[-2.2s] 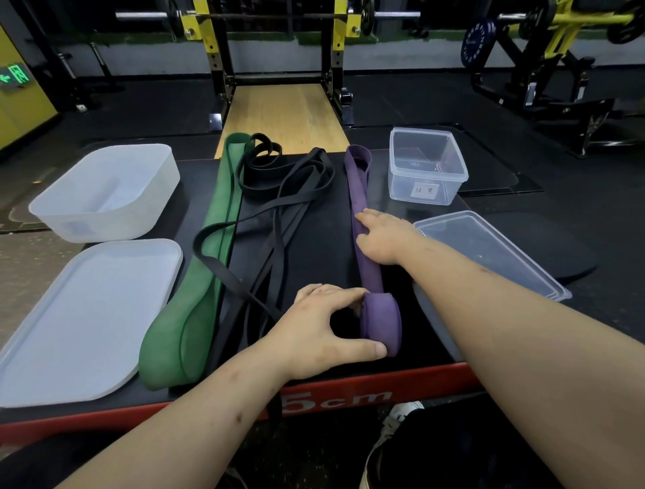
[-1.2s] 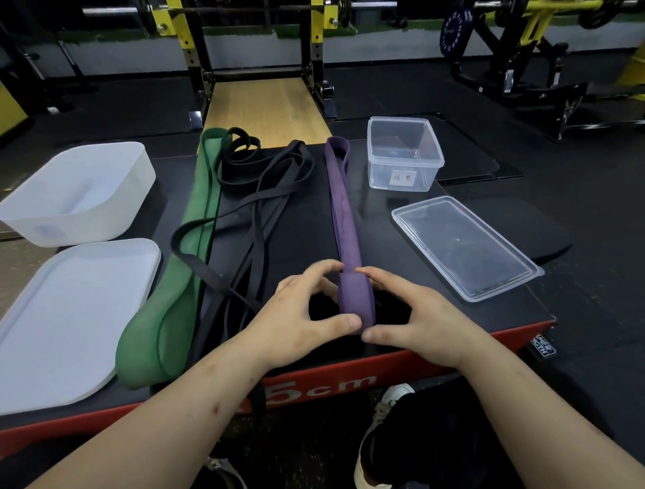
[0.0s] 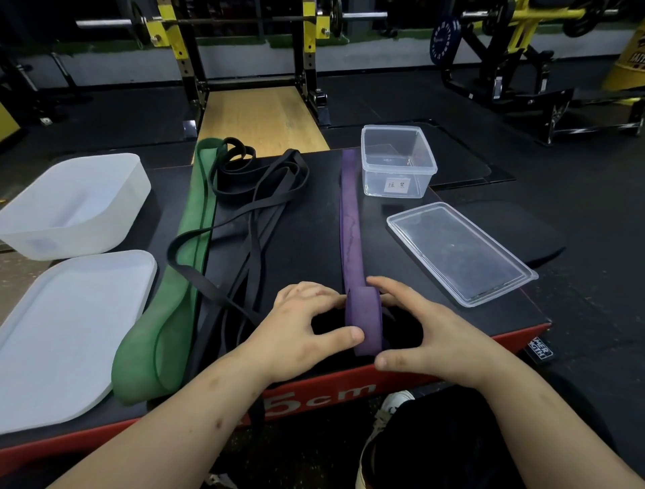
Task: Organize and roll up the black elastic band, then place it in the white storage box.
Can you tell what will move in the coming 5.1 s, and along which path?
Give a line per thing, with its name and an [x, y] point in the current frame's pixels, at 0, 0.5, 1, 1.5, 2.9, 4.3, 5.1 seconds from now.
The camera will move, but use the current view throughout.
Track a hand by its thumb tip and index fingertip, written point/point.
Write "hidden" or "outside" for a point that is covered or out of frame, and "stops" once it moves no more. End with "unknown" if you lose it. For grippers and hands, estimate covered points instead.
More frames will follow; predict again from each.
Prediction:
left hand: [360, 335]/[356, 301] [362, 351]/[353, 274] [361, 357]/[355, 290] [365, 354]/[357, 293] [361, 363]/[355, 281] [365, 338]/[355, 296] [367, 360]/[352, 286]
right hand: [376, 369]/[367, 281] [371, 341]/[364, 284] [375, 363]/[358, 288] [375, 359]/[368, 291] [375, 342]/[363, 287] [374, 359]/[362, 277] [370, 342]/[356, 295]

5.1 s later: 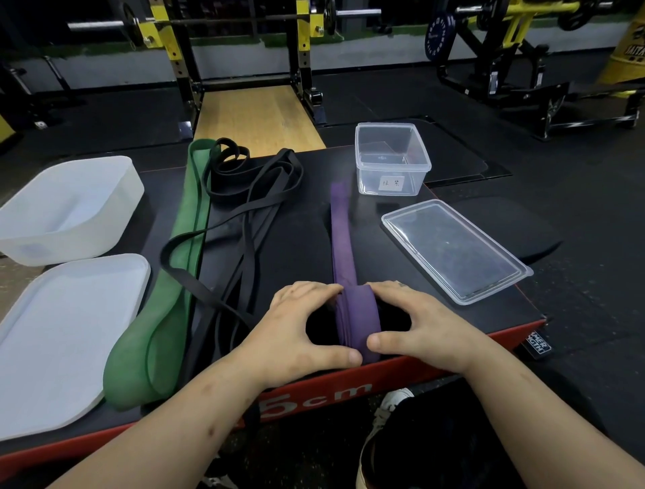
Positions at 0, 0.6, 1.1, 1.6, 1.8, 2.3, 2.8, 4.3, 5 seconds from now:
purple elastic band: [356, 307] [356, 307] [353, 295] [352, 294] [354, 304] [352, 288] [350, 288] [356, 293] [352, 279]
left hand: [361, 360]/[345, 285] [357, 350]/[347, 295] [357, 357]/[342, 269] [356, 352]/[341, 271] [355, 363]/[343, 281] [353, 346]/[343, 261] [359, 346]/[350, 269] [363, 344]/[344, 254] [358, 324]/[342, 251]
right hand: [363, 342]/[349, 295] [371, 368]/[355, 285] [363, 321]/[346, 287] [360, 357]/[351, 272] [359, 361]/[351, 284] [360, 306]/[348, 294] [355, 340]/[351, 262] [363, 328]/[354, 274] [359, 323]/[354, 248]

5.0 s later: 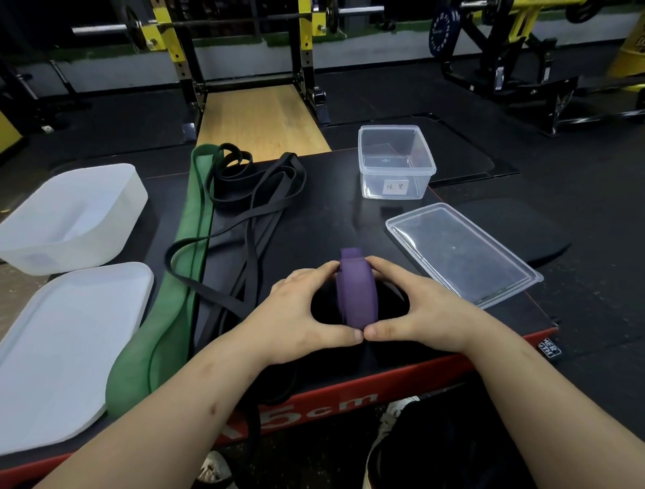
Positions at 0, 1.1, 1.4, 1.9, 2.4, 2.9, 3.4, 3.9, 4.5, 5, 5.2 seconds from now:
purple elastic band: [357, 290] [362, 286] [344, 284] [347, 307] [352, 300] [353, 301] [360, 268] [386, 175] [395, 151] [391, 172] [389, 174]
left hand: [363, 338]/[347, 261] [368, 302]/[348, 246] [340, 323]/[352, 238] [345, 346]/[355, 263] [346, 327]/[343, 261] [346, 329]/[343, 262] [352, 291]/[351, 230] [378, 184]/[366, 142] [392, 150]/[372, 128] [396, 173]/[368, 173] [396, 173]/[367, 175]
right hand: [364, 337]/[359, 258] [365, 266]/[354, 257] [361, 309]/[352, 256] [358, 351]/[345, 246] [356, 336]/[345, 256] [356, 343]/[342, 258] [365, 302]/[350, 229] [387, 196]/[377, 150] [395, 160]/[390, 133] [396, 176]/[391, 160] [388, 172]/[394, 162]

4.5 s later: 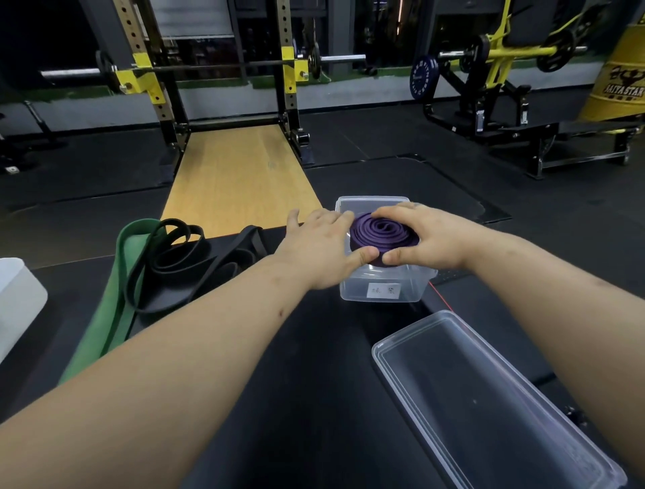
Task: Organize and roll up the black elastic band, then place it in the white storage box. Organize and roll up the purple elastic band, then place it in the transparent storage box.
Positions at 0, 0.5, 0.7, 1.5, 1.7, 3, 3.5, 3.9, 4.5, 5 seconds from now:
purple elastic band: [381, 236] [377, 259] [374, 259] [370, 261] [364, 259] [366, 245] stops
black elastic band: [232, 262] [232, 262] [232, 262] [232, 262] [232, 262] [232, 262] [232, 262] outside outside outside
left hand: [376, 245]/[350, 210] [382, 277]/[346, 266] [383, 277]/[345, 268] [387, 278]/[347, 265] [387, 280]/[343, 271] [269, 319]/[246, 261] outside/[100, 457] outside outside outside
right hand: [380, 259]/[373, 216] [383, 276]/[376, 249] [372, 267]/[380, 248] [369, 267]/[373, 250] [370, 265]/[369, 253] [289, 319]/[295, 266] outside outside outside outside

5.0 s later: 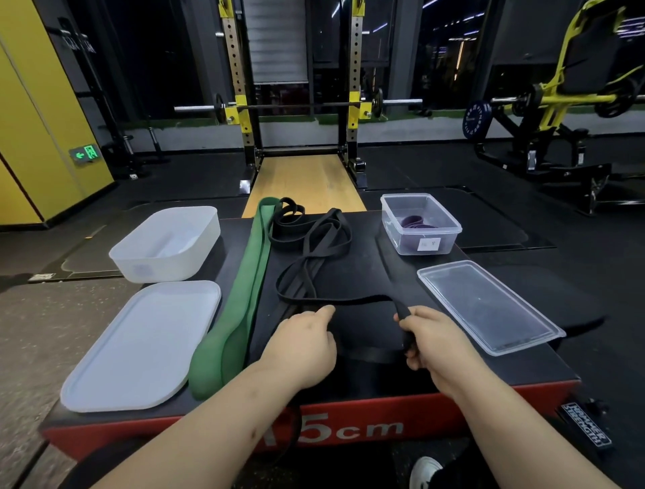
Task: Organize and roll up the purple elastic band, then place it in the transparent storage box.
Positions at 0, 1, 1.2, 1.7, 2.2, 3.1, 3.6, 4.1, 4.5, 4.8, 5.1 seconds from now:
black elastic band: [348, 300] [344, 293] [359, 288] [379, 298] [366, 284] [359, 303] [361, 301] [354, 303] stops
left hand: [329, 327]/[332, 298] [359, 318]/[363, 309] [356, 315]/[360, 307] [365, 322]/[369, 308] [364, 315]/[361, 301] [350, 334]/[349, 321] [358, 356]/[358, 345] [354, 366]/[358, 353] [354, 330]/[358, 353] [360, 346]/[355, 350] [362, 356]/[354, 359]
right hand: [399, 322]/[395, 328] [329, 285]/[332, 299] [349, 272]/[346, 268] [374, 263]/[370, 259] [376, 280]/[379, 270] [373, 332]/[366, 309] [383, 322]/[377, 311] [367, 327]/[362, 322] [363, 350]/[352, 334] [371, 334]/[367, 312] [365, 333]/[360, 317]

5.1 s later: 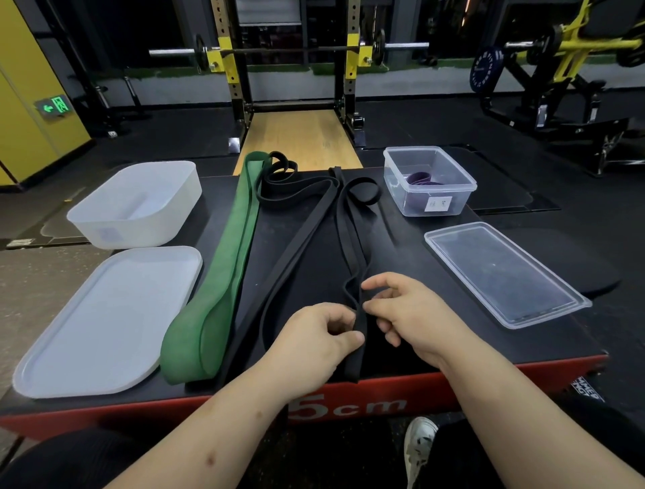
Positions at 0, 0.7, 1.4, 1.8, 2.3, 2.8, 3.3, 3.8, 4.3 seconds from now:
black elastic band: [356, 272] [362, 274] [365, 264] [365, 266] [365, 259] [373, 257] [365, 250] [365, 230] [359, 229]
left hand: [363, 332]/[355, 336] [361, 337]/[367, 331] [370, 340]/[374, 305] [371, 344]/[378, 306] [371, 345]/[376, 308] [372, 349]/[375, 313] [368, 317]/[371, 291] [371, 306]/[375, 269] [371, 292]/[373, 231]
right hand: [366, 304]/[361, 286] [367, 281]/[362, 291] [361, 280]/[363, 251] [353, 253]/[377, 230] [348, 230]/[365, 228] [360, 232]/[363, 232] [360, 219]/[367, 209] [358, 179]/[353, 171] [353, 196]/[357, 195]

